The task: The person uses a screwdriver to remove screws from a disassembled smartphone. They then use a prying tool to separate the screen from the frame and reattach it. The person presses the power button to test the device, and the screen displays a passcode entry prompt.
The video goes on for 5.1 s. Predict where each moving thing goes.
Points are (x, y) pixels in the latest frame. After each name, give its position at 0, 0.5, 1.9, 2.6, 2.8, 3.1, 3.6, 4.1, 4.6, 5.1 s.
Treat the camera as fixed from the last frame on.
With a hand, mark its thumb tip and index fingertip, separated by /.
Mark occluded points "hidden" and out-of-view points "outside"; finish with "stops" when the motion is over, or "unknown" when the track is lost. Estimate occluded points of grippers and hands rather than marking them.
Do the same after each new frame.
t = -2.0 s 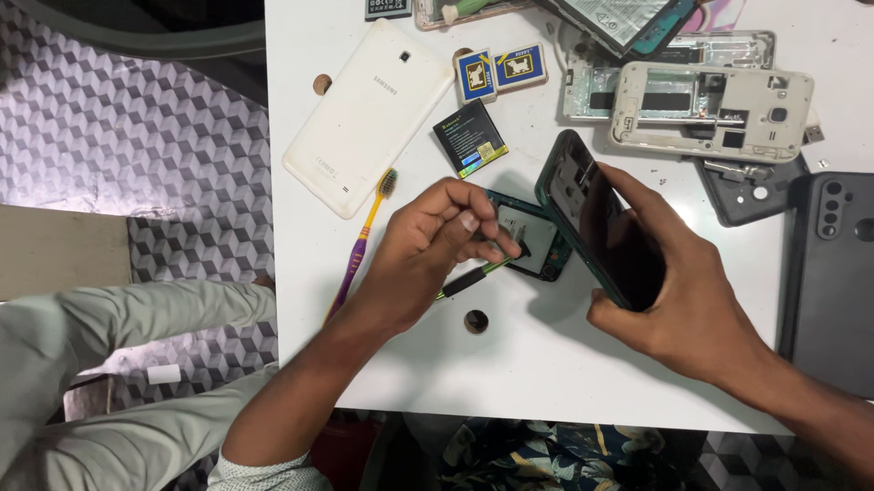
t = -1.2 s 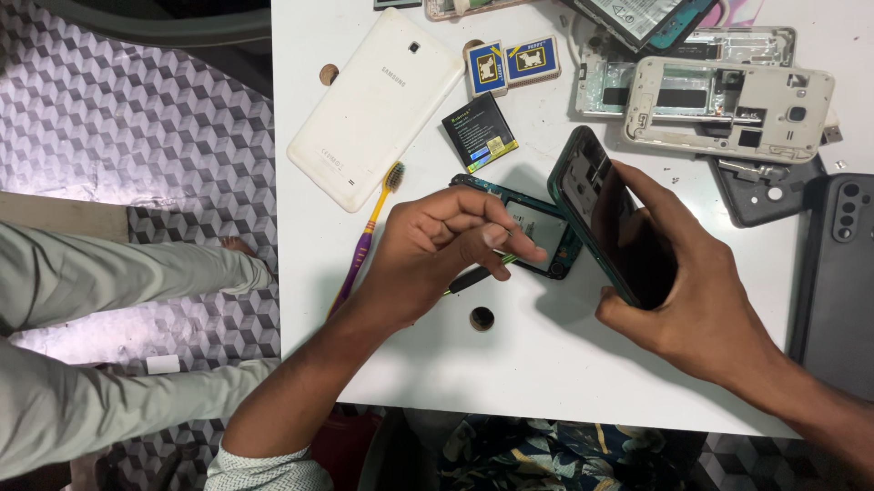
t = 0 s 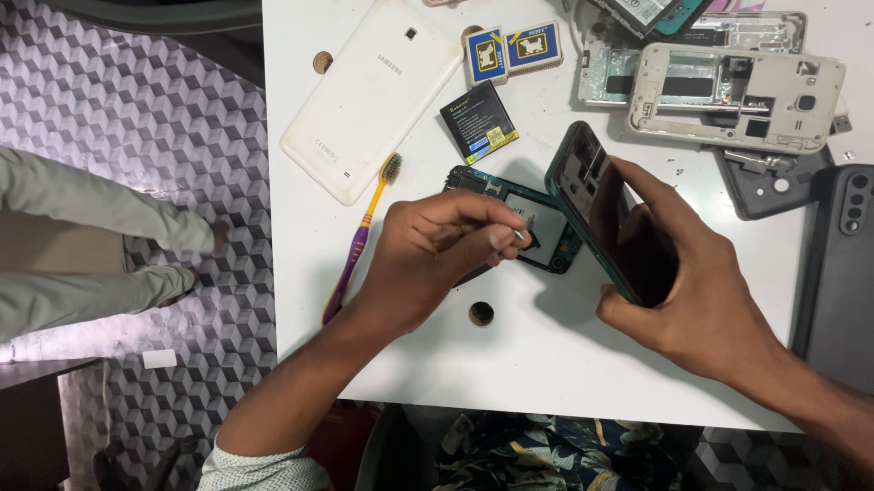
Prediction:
green smartphone with black screen: (613, 215) (598, 218) (574, 231) (576, 226) (577, 228) (585, 224) (603, 209) (604, 210) (609, 214) (606, 218)
tiny green phone side button: (519, 235) (567, 267) hidden hidden hidden (567, 307) (563, 294) (560, 281) (556, 268) (535, 251)
left hand: (502, 235)/(518, 225) (549, 282)/(562, 261) (532, 279)/(562, 261) (545, 265)/(563, 253) (549, 264)/(570, 247) (540, 252)/(567, 238) (534, 340)/(541, 320) (526, 327)/(533, 317) (528, 274)/(537, 257) (515, 258)/(529, 245)
right hand: (610, 303)/(616, 167) (600, 302)/(612, 169) (580, 322)/(598, 180) (578, 319)/(598, 170) (579, 319)/(596, 172) (587, 319)/(594, 185) (591, 298)/(612, 170) (593, 299)/(614, 170) (605, 301)/(617, 170) (604, 304)/(612, 174)

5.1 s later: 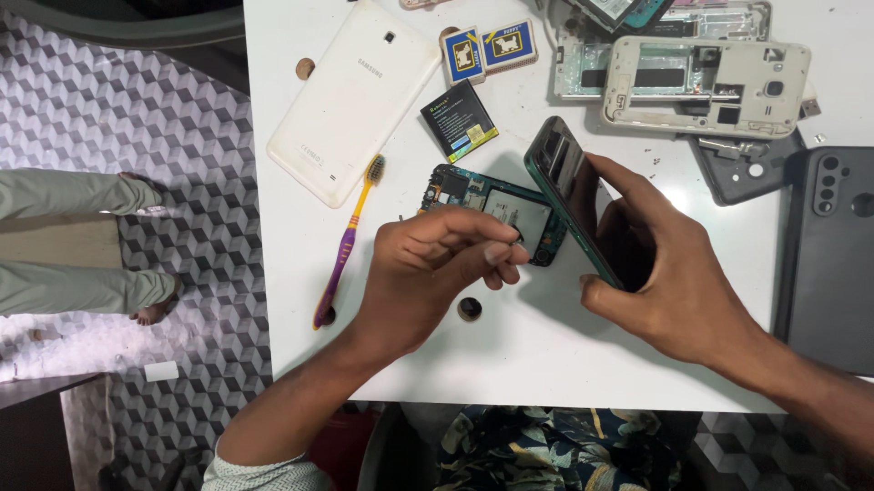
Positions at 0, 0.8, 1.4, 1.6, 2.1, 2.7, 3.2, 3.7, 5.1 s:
green smartphone with black screen: (589, 206) (586, 209) (588, 226) (590, 235) (597, 243) (592, 262) (592, 262) (588, 260) (561, 247)
left hand: (499, 249)/(511, 236) (501, 256)/(514, 234) (499, 247)/(513, 237) (505, 250)/(515, 237) (517, 258)/(518, 232) (576, 248)/(589, 221) (567, 256)/(584, 223) (550, 245)/(557, 235) (544, 264)/(536, 252)
right hand: (591, 291)/(593, 162) (589, 293)/(593, 167) (599, 299)/(582, 180) (606, 306)/(567, 188) (609, 303)/(563, 197) (592, 317)/(556, 211) (601, 315)/(548, 216) (587, 310)/(543, 213) (566, 317)/(544, 191)

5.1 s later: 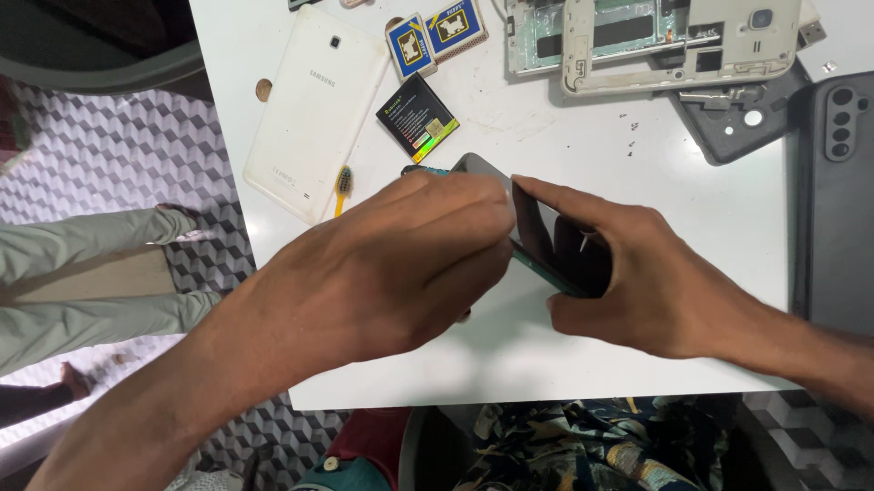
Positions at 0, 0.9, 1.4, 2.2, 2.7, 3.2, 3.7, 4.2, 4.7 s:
green smartphone with black screen: (539, 235) (528, 241) (526, 239) (521, 237) (519, 236) (525, 237) (522, 232) stops
left hand: (491, 268)/(480, 256) (475, 298)/(500, 259) (480, 281)/(497, 252) (478, 260)/(483, 253) (483, 270)/(486, 254) (486, 280)/(505, 235) (487, 266)/(501, 241) (478, 271)/(488, 234) (472, 255)/(490, 234)

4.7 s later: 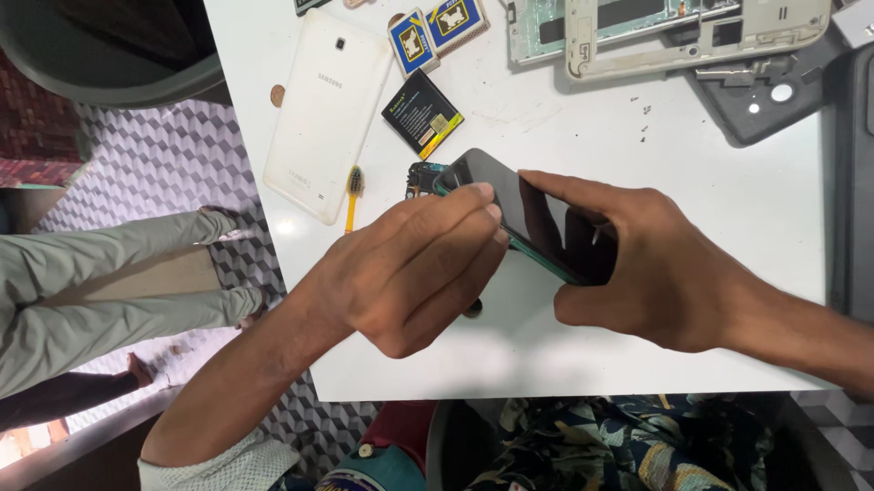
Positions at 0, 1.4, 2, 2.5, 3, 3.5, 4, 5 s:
green smartphone with black screen: (533, 221) (529, 220) (542, 220) (541, 211) (580, 167) (593, 153) (575, 154) (570, 162)
left hand: (477, 247)/(492, 224) (479, 261)/(492, 228) (487, 252)/(481, 233) (486, 261)/(489, 258) (457, 223)/(463, 197) (472, 228)/(480, 207) (469, 231)/(477, 215) (468, 217)/(459, 188)
right hand: (566, 306)/(519, 175) (564, 305)/(517, 175) (562, 299)/(523, 176) (533, 294)/(531, 174) (552, 255)/(597, 118) (559, 247)/(611, 104) (550, 249)/(592, 106) (550, 257)/(588, 112)

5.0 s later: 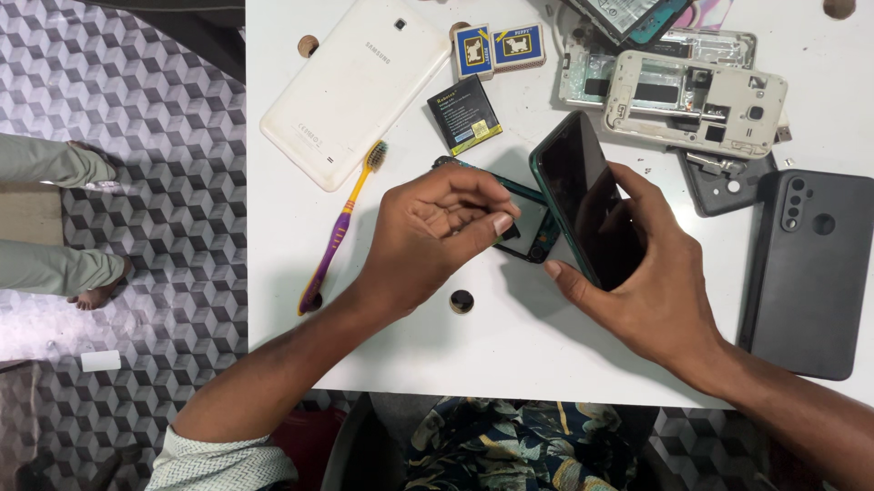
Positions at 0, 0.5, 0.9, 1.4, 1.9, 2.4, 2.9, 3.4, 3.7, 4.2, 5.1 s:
green smartphone with black screen: (589, 202) (578, 203) (574, 205) (570, 202) (570, 201) (576, 195) (585, 197) (585, 201) (583, 202) (588, 200) (585, 209)
tiny green phone side button: (516, 218) (538, 238) (535, 241) (531, 243) (533, 244) (537, 238) (547, 242) (551, 248) (551, 244) (554, 241) hidden
left hand: (503, 223)/(503, 195) (526, 243)/(516, 220) (523, 244)/(507, 233) (520, 245)/(499, 225) (520, 246)/(499, 233) (521, 236)/(488, 230) (530, 242)/(526, 224) (534, 251)/(532, 236) (535, 251)/(537, 234) (536, 251)/(539, 234) (541, 250)/(545, 249)
right hand: (553, 275)/(608, 168) (547, 273)/(604, 165) (546, 275)/(603, 168) (544, 273)/(617, 162) (541, 262)/(617, 161) (556, 249)/(640, 155) (557, 265)/(628, 151) (557, 268)/(619, 154) (558, 265)/(620, 154) (561, 262)/(617, 153) (556, 272)/(606, 157)

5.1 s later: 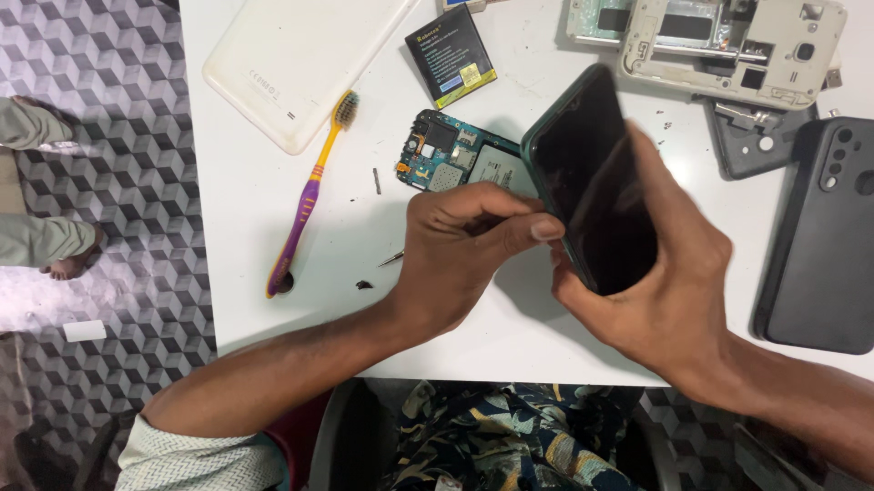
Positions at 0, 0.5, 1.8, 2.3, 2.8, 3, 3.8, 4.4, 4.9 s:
left hand: (540, 230)/(545, 228) (541, 222)/(546, 216) (545, 215)/(553, 218) (551, 222)/(545, 224) (546, 208)/(550, 212) (545, 207)/(552, 213) (549, 215)/(551, 219) (540, 207)/(558, 211) (536, 216)/(548, 223)
right hand: (557, 254)/(623, 115) (559, 266)/(606, 132) (569, 268)/(590, 137) (574, 276)/(597, 140) (584, 283)/(591, 152) (585, 283)/(594, 155) (577, 274)/(597, 140) (559, 249)/(609, 122) (556, 254)/(607, 123)

